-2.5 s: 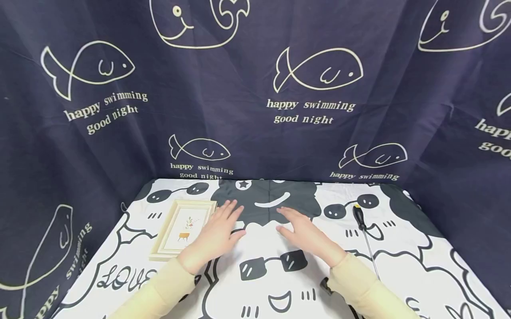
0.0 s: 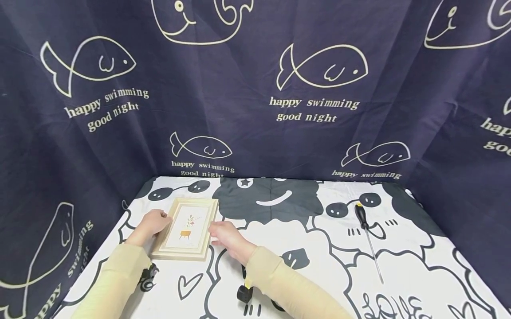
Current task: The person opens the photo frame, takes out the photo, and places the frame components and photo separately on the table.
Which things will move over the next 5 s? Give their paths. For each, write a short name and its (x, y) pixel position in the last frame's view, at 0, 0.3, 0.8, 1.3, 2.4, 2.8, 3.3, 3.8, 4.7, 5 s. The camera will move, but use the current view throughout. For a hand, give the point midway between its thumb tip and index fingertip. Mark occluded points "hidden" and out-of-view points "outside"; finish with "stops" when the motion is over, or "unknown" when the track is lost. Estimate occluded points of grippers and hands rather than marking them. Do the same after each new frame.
light wooden photo frame: (187, 229) (187, 229) (187, 228) (191, 222) (201, 214) (209, 213) (216, 213) (221, 214) (232, 215) (236, 214)
left hand: (170, 221) (171, 221) (171, 222) (175, 218) (184, 207) (192, 208) (200, 209) (206, 211) (222, 218) (226, 219)
right hand: (211, 229) (212, 230) (218, 224) (224, 218) (227, 214) (233, 215) (237, 216) (241, 216) (248, 212) (250, 208)

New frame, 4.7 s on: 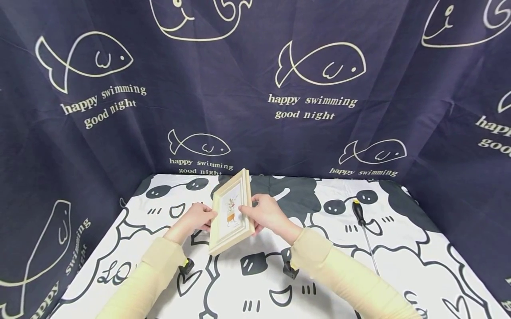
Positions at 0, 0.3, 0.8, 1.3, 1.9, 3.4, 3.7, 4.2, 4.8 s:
light wooden photo frame: (232, 213) (235, 212) (239, 209) (245, 208) (249, 208) (249, 208) (248, 208) (251, 206) (253, 207)
left hand: (220, 216) (224, 217) (231, 213) (240, 210) (247, 170) (260, 168) (259, 165) stops
right hand: (247, 209) (249, 206) (249, 202) (254, 200) (258, 203) (256, 200) (260, 191) (257, 216) (250, 219)

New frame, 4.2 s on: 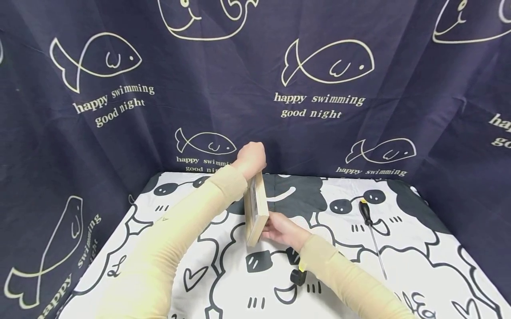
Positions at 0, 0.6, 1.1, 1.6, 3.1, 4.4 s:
light wooden photo frame: (256, 205) (259, 205) (260, 206) (266, 208) (273, 210) (278, 218)
left hand: (266, 161) (267, 160) (267, 163) (266, 166) (261, 178) (264, 191)
right hand: (262, 214) (256, 217) (261, 220) (273, 217) (295, 212) (302, 218)

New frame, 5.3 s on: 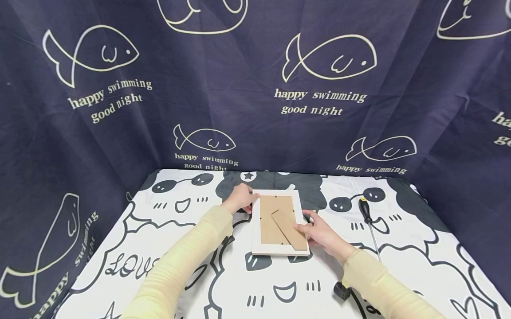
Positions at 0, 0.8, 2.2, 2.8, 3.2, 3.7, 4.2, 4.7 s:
left hand: (261, 194) (260, 204) (259, 203) (260, 210) (256, 219) (256, 241) stops
right hand: (304, 219) (303, 223) (301, 225) (305, 217) (304, 203) (299, 196) stops

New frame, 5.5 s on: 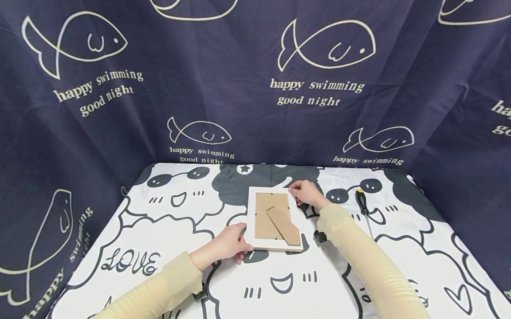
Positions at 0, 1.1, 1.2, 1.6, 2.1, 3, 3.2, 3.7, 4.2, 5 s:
left hand: (254, 236) (251, 231) (251, 231) (252, 230) (250, 233) (247, 228) (247, 226) (247, 221) (247, 219) (251, 219)
right hand: (294, 191) (303, 195) (304, 195) (307, 197) (311, 200) (317, 206) (317, 207) (318, 209) (319, 211) (342, 199)

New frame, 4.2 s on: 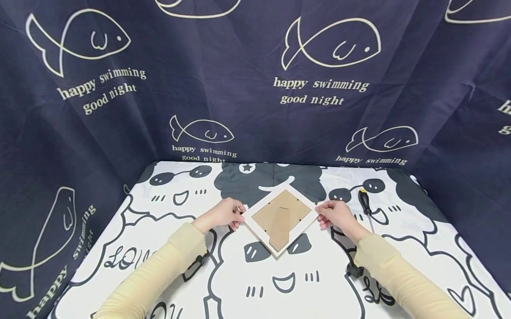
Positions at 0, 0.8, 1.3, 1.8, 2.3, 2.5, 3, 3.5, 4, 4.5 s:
black and yellow screwdriver: (368, 214) (368, 214) (368, 214) (368, 214) (368, 209) (366, 204) (363, 190) (360, 183) (355, 182) (344, 191)
right hand: (322, 210) (345, 199) (370, 193) (369, 196) (372, 190) (372, 183) (370, 161) (381, 151) (389, 155) (384, 180)

